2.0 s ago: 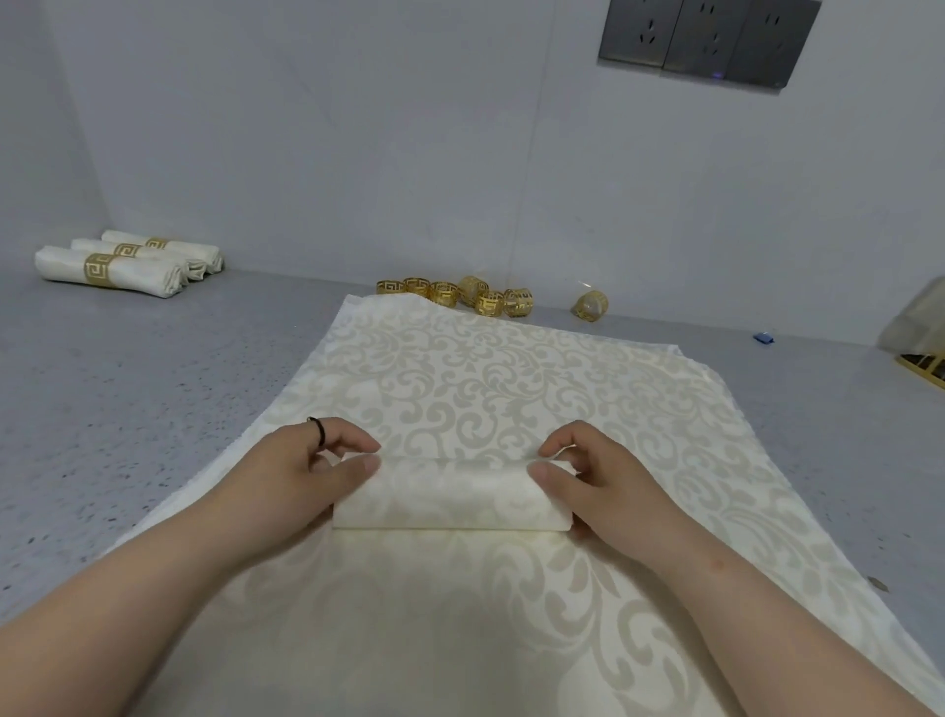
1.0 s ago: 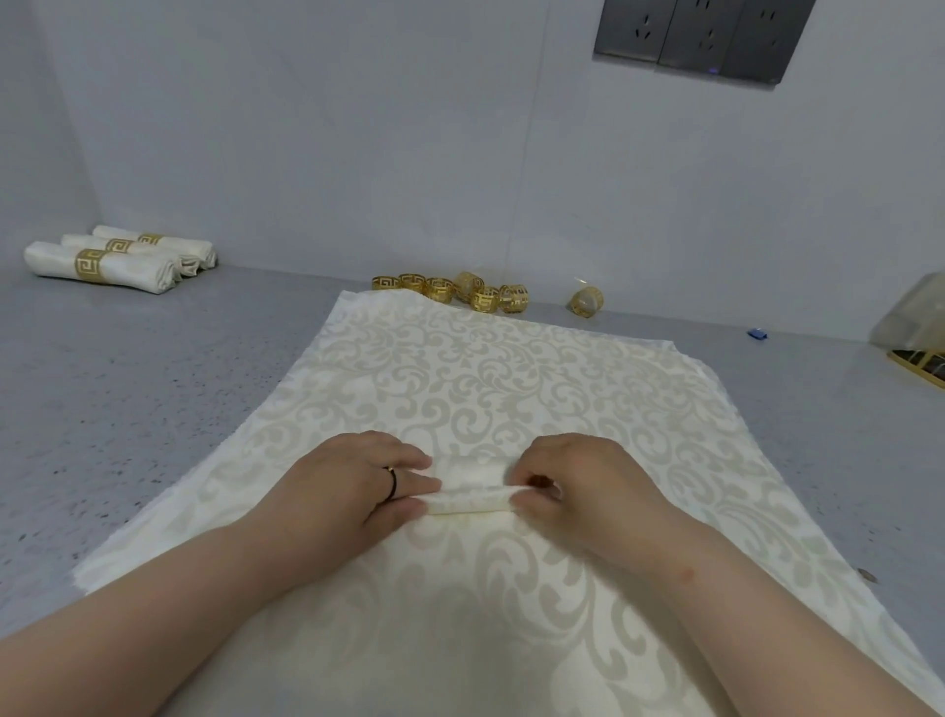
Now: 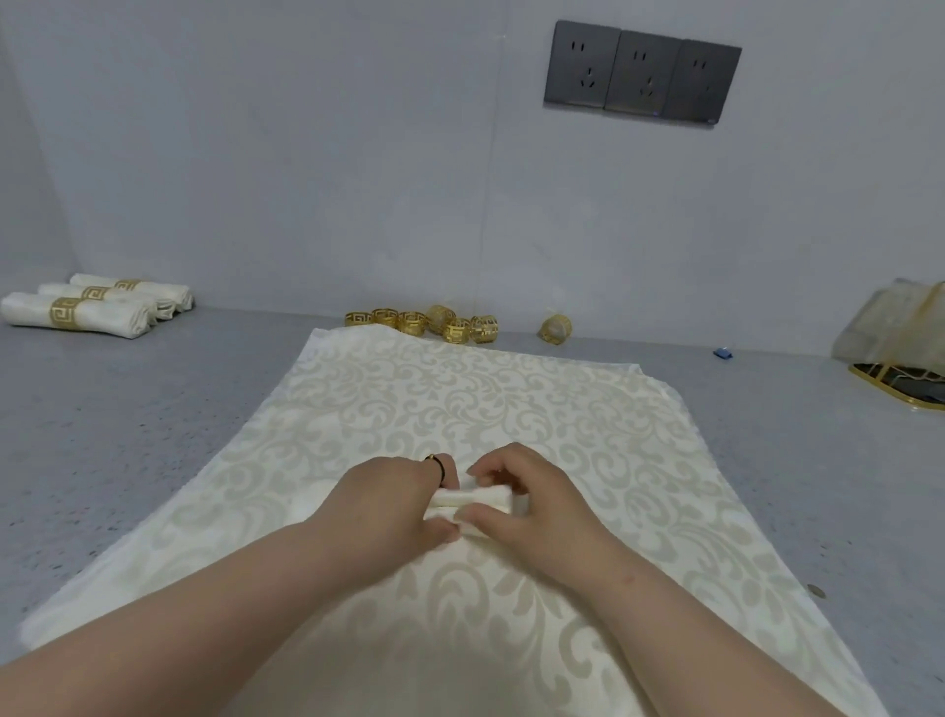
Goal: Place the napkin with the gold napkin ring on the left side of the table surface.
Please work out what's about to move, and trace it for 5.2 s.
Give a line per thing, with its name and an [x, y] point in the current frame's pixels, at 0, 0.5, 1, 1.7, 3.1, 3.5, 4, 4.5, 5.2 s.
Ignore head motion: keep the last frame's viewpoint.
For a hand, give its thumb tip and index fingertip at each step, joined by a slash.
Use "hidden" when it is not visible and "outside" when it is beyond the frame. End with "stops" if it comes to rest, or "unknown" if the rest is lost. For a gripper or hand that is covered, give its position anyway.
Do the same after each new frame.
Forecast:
cream patterned napkin: [431, 506] [329, 426] [316, 408] [312, 403] [346, 418] [342, 428] [341, 418] [345, 414] [338, 433]
gold napkin ring: [484, 328] [484, 328] [484, 328] [489, 321] [416, 394] [402, 403] [394, 406] [398, 406] [376, 420]
left hand: [467, 504]/[462, 479] [364, 405]/[353, 396] [352, 392]/[337, 389] [346, 389]/[329, 385] [391, 426]/[375, 419] [381, 428]/[388, 423] [390, 422]/[369, 393] [384, 420]/[369, 371] [380, 439]/[389, 377]
right hand: [453, 504]/[456, 482] [464, 505]/[455, 508] [490, 335]/[500, 324] [492, 316]/[483, 323] [410, 405]/[434, 363] [385, 419]/[401, 369] [385, 421]/[400, 381] [414, 399]/[396, 399] [383, 420]/[390, 404]

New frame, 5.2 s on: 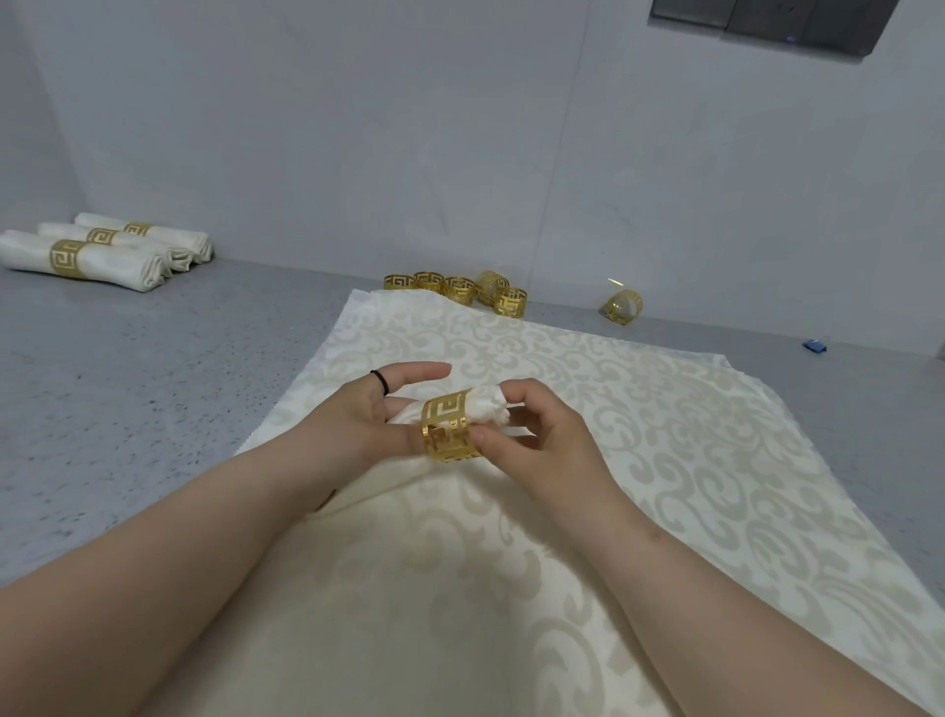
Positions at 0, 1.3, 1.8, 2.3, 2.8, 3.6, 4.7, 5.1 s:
cream patterned napkin: [402, 441] [432, 448] [437, 463] [422, 463] [424, 471] [234, 370] [14, 262] [15, 267]
gold napkin ring: [449, 426] [442, 444] [454, 463] [456, 463] [456, 471] [270, 376] [34, 264] [35, 269]
left hand: [460, 456]/[464, 369] [471, 452]/[454, 414] [424, 491]/[432, 391] [389, 503]/[412, 393] [383, 508]/[394, 405] outside outside outside
right hand: [456, 425]/[469, 407] [497, 476]/[482, 423] [467, 494]/[467, 395] [439, 521]/[431, 449] [460, 503]/[449, 420] [259, 393]/[268, 331] [32, 278]/[66, 242] [32, 287]/[76, 245]

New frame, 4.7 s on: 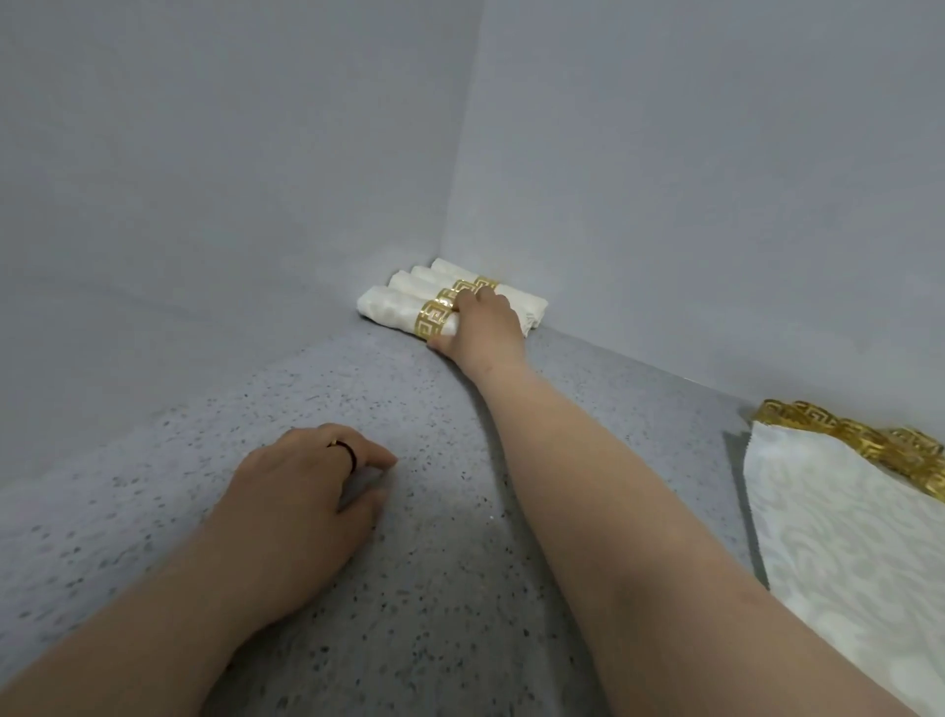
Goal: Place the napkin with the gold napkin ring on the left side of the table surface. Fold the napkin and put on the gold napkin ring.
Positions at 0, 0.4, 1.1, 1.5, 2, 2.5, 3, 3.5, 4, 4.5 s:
cream patterned napkin: [886, 591] [886, 591] [886, 591] [886, 591] [886, 591] [886, 591] [826, 670] outside [791, 683] [773, 664]
left hand: [390, 444]/[413, 411] [395, 455]/[413, 415] [389, 462]/[406, 431] [470, 524]/[495, 529] unknown
right hand: [428, 333]/[455, 301] [426, 342]/[460, 304] [515, 367]/[525, 334] outside unknown

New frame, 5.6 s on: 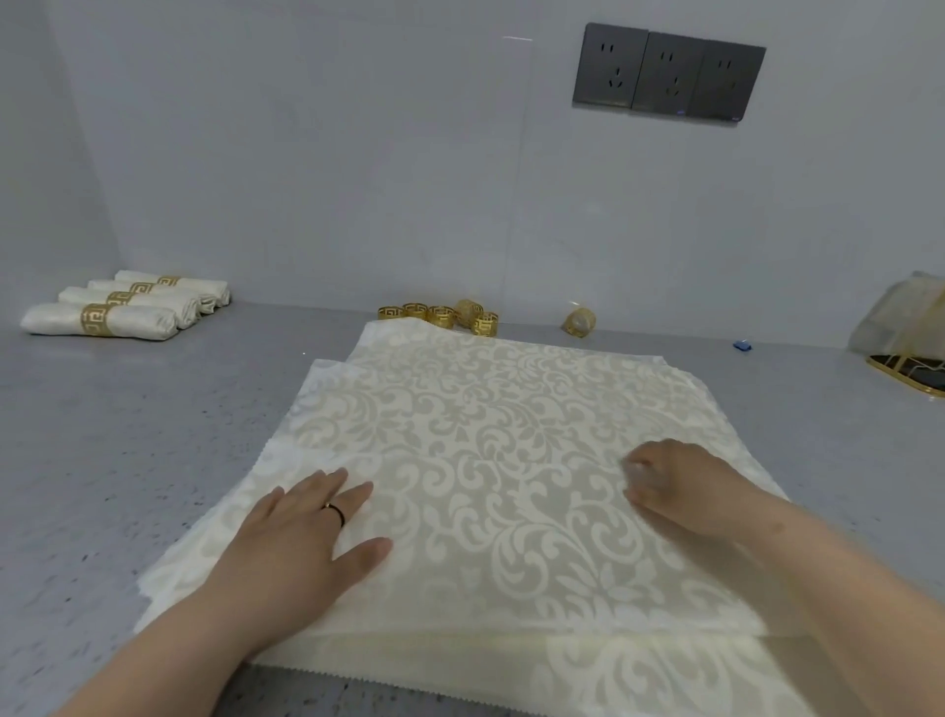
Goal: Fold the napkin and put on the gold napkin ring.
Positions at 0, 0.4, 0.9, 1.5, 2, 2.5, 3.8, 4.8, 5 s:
cream patterned napkin: [502, 488] [494, 488] [492, 492] [488, 496] [493, 512] [503, 518] [498, 524] stops
left hand: [404, 524]/[378, 455] [414, 529]/[376, 454] [464, 480]/[483, 449] [451, 526]/[465, 545] [380, 470]/[393, 381] [267, 547]/[284, 531] [494, 502]/[485, 448] [413, 482]/[410, 432] [346, 474]/[348, 428]
right hand: [617, 479]/[613, 451] [512, 462]/[517, 463] [513, 438]/[526, 446] [529, 382]/[527, 385] [539, 452]/[543, 454] [647, 607]/[636, 606] [813, 594]/[769, 590] [594, 486]/[619, 448] [612, 481]/[621, 417]

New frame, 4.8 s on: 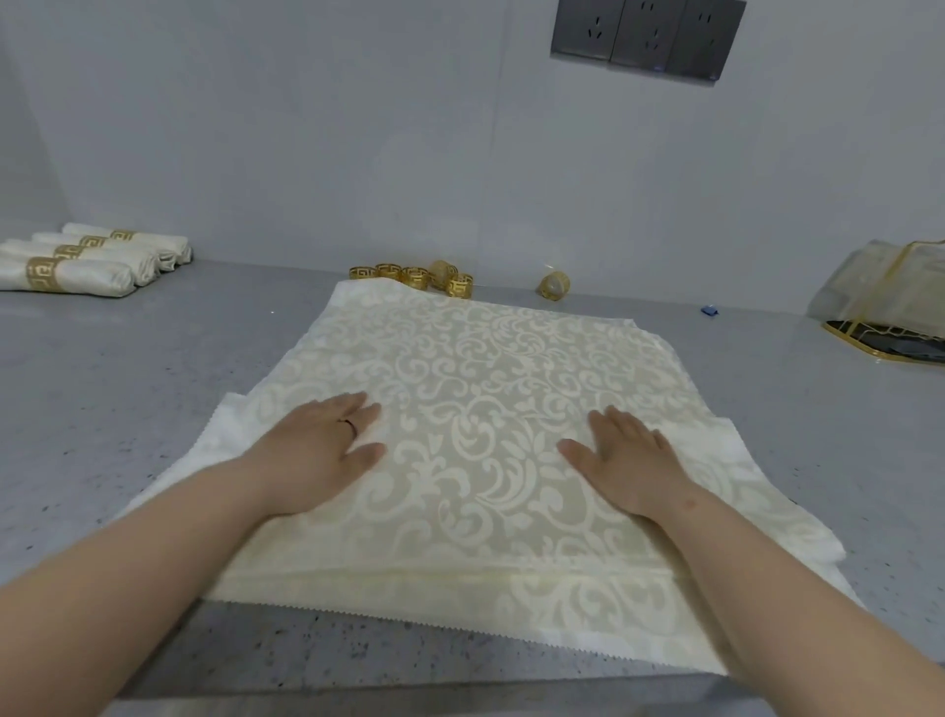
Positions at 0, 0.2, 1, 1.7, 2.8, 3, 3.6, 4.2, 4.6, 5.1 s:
cream patterned napkin: [472, 485] [469, 483] [475, 489] [429, 486] [545, 464] [568, 482] [560, 494] [540, 493] stops
left hand: [383, 435]/[380, 388] [315, 428]/[317, 385] [250, 390]/[230, 394] [151, 362]/[124, 384] [493, 382]/[515, 372] [501, 445]/[507, 404] [497, 488]/[513, 444] [481, 503]/[498, 445] [474, 455]/[466, 402] [484, 461]/[470, 401]
right hand: [560, 439]/[586, 404] [577, 433]/[588, 373] [458, 489]/[447, 432] [383, 501]/[377, 432] [608, 422]/[612, 434] [626, 445]/[633, 456] [636, 456]/[646, 424] [548, 506]/[548, 449] [602, 472]/[595, 423] [568, 441]/[568, 404]

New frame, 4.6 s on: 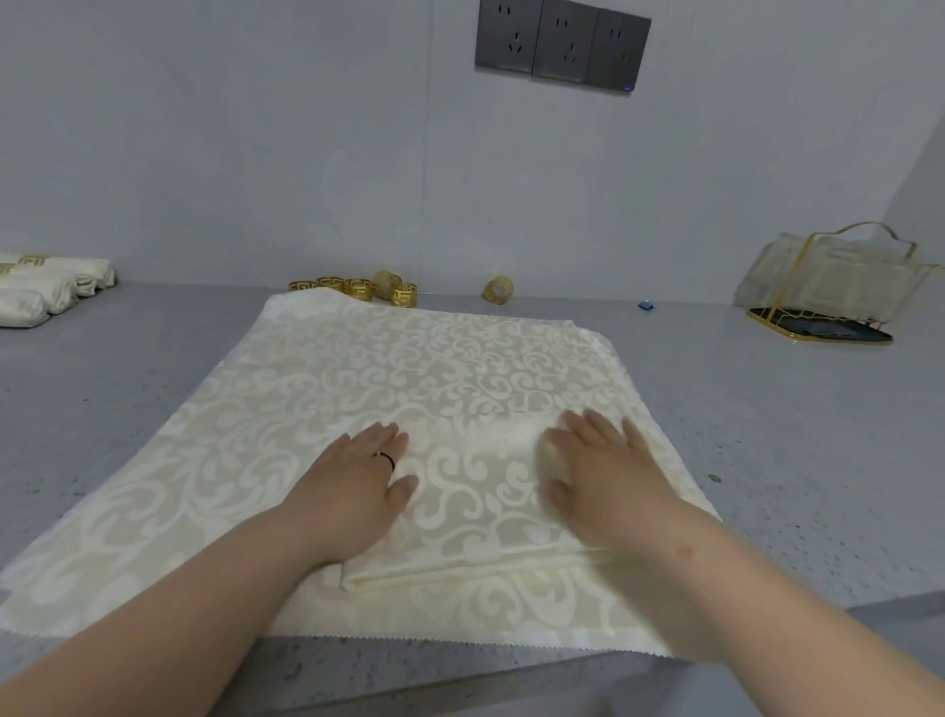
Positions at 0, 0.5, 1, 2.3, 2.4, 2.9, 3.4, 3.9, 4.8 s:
cream patterned napkin: [484, 491] [481, 487] [466, 490] [418, 453] [416, 486] [412, 513] [411, 521] [412, 492] [403, 484]
left hand: [416, 460]/[407, 408] [421, 464]/[411, 407] [366, 426]/[343, 409] [344, 423]/[355, 414] [340, 460]/[332, 418] [332, 538]/[364, 522] [297, 590]/[348, 561] [330, 501]/[274, 542] [302, 579]/[348, 524]
right hand: [538, 464]/[533, 418] [509, 438]/[510, 402] [387, 430]/[390, 407] [482, 319]/[468, 322] [471, 365]/[469, 374] [504, 466]/[479, 411] [496, 693]/[461, 588] [503, 505]/[523, 532] [502, 527]/[481, 532]

